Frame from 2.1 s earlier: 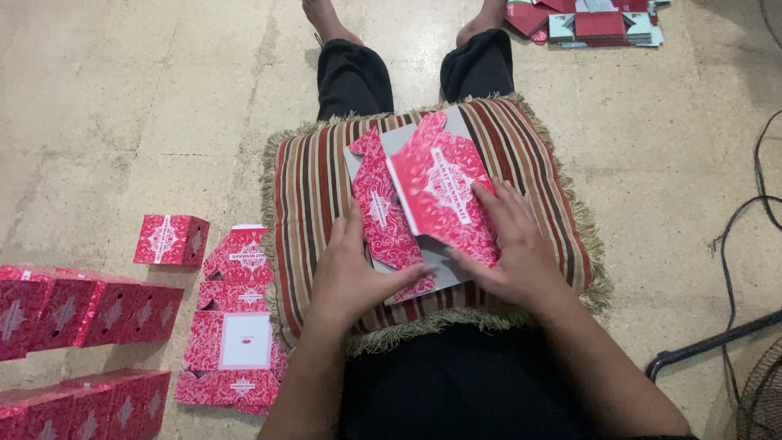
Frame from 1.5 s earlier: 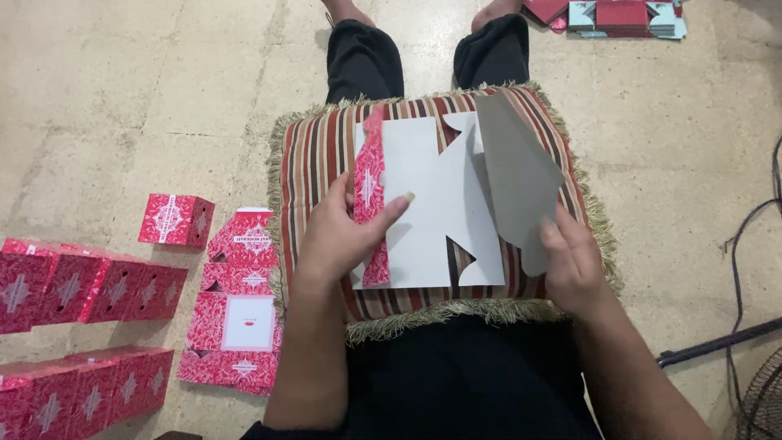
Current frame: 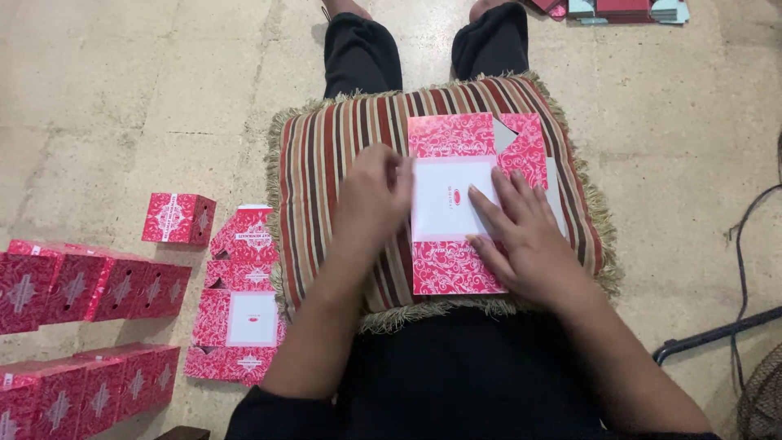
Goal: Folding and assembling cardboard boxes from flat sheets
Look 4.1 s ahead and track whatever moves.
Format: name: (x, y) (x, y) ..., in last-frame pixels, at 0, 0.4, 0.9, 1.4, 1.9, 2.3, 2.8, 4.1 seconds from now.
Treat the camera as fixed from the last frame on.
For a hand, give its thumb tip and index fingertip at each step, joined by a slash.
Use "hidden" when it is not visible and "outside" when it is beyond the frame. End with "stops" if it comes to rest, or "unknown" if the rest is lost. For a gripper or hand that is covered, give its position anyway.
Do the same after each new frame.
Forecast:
left hand: (413, 165)/(403, 173) (419, 157)/(415, 178) (425, 169)/(418, 194) (427, 178)/(414, 206) (427, 204)/(411, 231) (427, 217)/(409, 238) (431, 225)/(408, 248) (455, 233)/(427, 174)
right hand: (474, 243)/(468, 194) (472, 243)/(470, 195) (469, 238)/(469, 193) (471, 234)/(470, 189) (471, 234)/(472, 189) (470, 233)/(471, 188) (493, 219)/(503, 174) (509, 258)/(508, 193)

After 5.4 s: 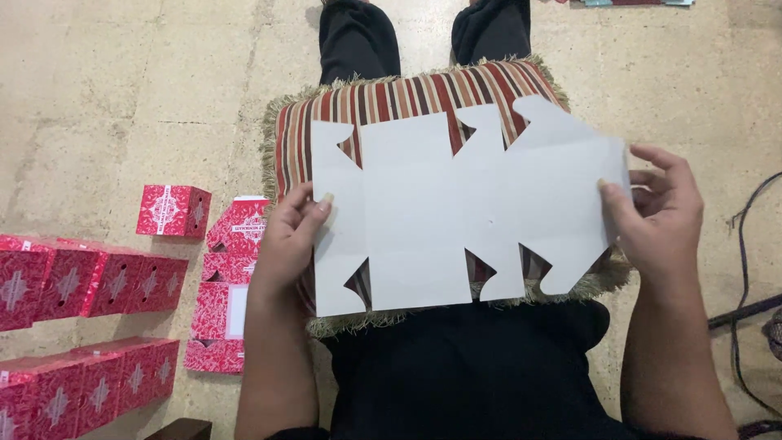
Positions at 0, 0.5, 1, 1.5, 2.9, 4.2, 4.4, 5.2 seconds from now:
pink patterned cardboard box: (464, 210) (467, 208) (469, 196) (475, 181) (457, 169) (472, 153) stops
left hand: (329, 202)/(332, 201) (339, 258)/(337, 216) (384, 292)/(351, 206) (438, 285)/(433, 210) (377, 300)/(345, 238) (425, 217)/(428, 199) (437, 233)/(432, 190) (429, 228)/(430, 208)
right hand: (607, 183)/(633, 150) (639, 188)/(632, 165) (654, 191)/(629, 159) (616, 229)/(684, 154) (462, 193)/(463, 201) (458, 205)/(460, 212) (455, 205)/(458, 211) (479, 212)/(470, 195)

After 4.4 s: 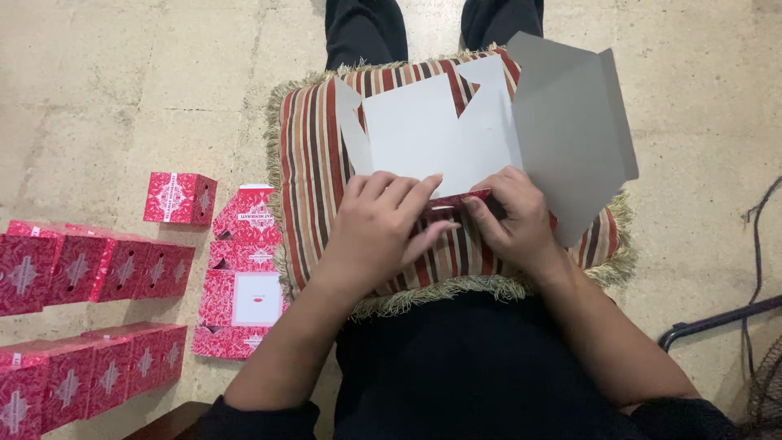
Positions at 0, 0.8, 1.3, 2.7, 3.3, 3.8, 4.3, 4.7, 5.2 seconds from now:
pink patterned cardboard box: (483, 141) (482, 138) (499, 142) (492, 134) (502, 132) (507, 121) (514, 118) (504, 119) (504, 119)
left hand: (444, 223)/(440, 179) (436, 218)/(437, 197) (443, 209)/(430, 209) (454, 211)/(454, 213) (450, 209)/(465, 187) (471, 212)/(478, 198) (478, 216)/(477, 203) (469, 207)/(476, 197) (466, 219)/(452, 199)
right hand: (464, 195)/(467, 201) (488, 201)/(479, 184) (550, 241)/(546, 198) (535, 235)/(564, 198) (519, 187)/(532, 168) (493, 200)/(488, 180) (496, 212)/(484, 186) (486, 218)/(477, 188) (474, 220)/(478, 193)

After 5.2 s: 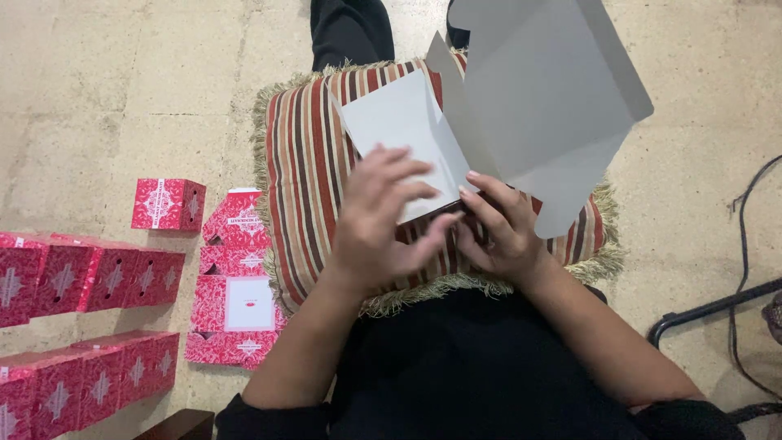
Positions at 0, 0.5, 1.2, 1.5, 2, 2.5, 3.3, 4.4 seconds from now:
pink patterned cardboard box: (486, 116) (478, 124) (465, 124) (452, 130) (467, 121) (474, 129) (473, 132) (458, 120)
left hand: (450, 217)/(435, 197) (338, 123)/(320, 106) (372, 177)/(350, 153) (376, 179)/(351, 148) (410, 217)/(419, 195) (408, 231)/(427, 197) (473, 203)/(488, 164) (464, 170)/(469, 164)
right hand: (460, 217)/(463, 191) (450, 231)/(457, 196) (473, 225)/(493, 159) (454, 219)/(470, 181) (457, 209)/(482, 170) (453, 238)/(478, 217) (461, 237)/(504, 217) (509, 183)/(530, 183)

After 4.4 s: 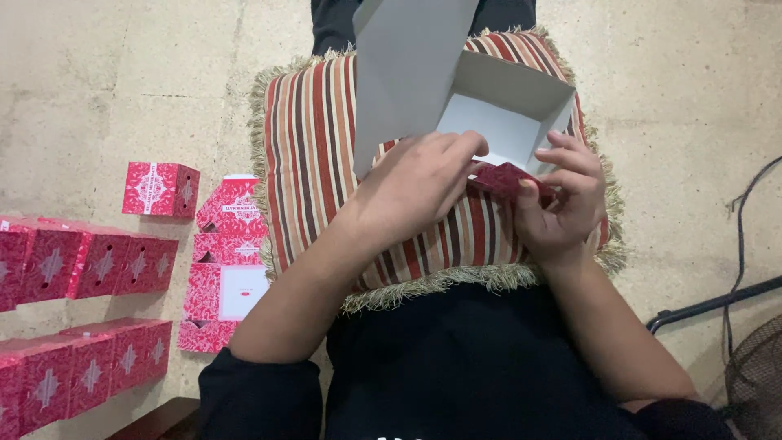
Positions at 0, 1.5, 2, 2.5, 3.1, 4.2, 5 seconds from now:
pink patterned cardboard box: (470, 110) (453, 105) (450, 107) (451, 107) (454, 112) (467, 117) (436, 107)
left hand: (475, 162)/(480, 157) (502, 243)/(525, 219) (389, 210)/(379, 177) (447, 176)/(444, 153) (459, 177)/(470, 149) (474, 194)/(485, 154) (420, 166)/(416, 170)
right hand: (522, 178)/(542, 178) (501, 188)/(497, 160) (499, 184)/(503, 167) (495, 189)/(504, 165) (495, 182)/(501, 163) (486, 195)/(500, 164) (518, 216)/(602, 137)

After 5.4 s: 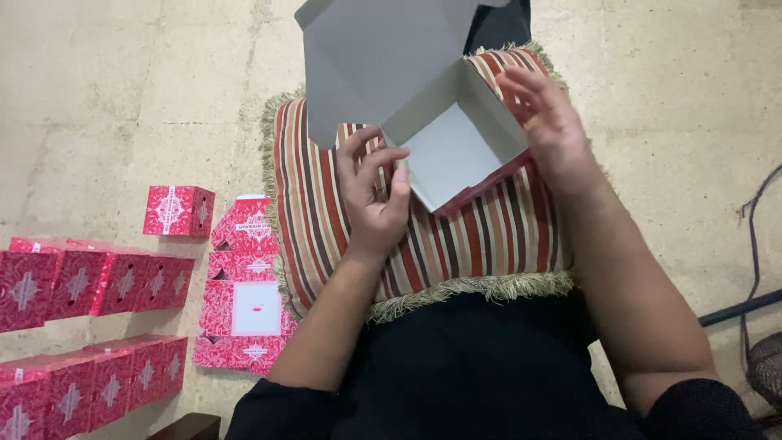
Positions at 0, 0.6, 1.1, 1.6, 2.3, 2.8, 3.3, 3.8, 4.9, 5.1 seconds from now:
pink patterned cardboard box: (434, 122) (426, 133) (434, 135) (436, 144) (455, 144) (433, 142) (427, 161) (414, 159) (396, 180) (394, 173)
left hand: (402, 168)/(406, 157) (380, 164)/(350, 129) (388, 164)/(372, 129) (388, 141)/(394, 132) (371, 172)/(385, 74) (363, 103)/(385, 80) (403, 116)/(403, 111) (410, 149)/(385, 112) (413, 147)/(387, 114) (408, 139)/(382, 109)
right hand: (530, 128)/(508, 75) (464, 129)/(454, 88) (484, 124)/(459, 110) (478, 126)/(478, 126) (473, 104)/(483, 100) (500, 170)/(466, 57) (469, 106)/(436, 96) (465, 122)/(431, 129) (470, 115)/(439, 102) (468, 115)/(436, 107)

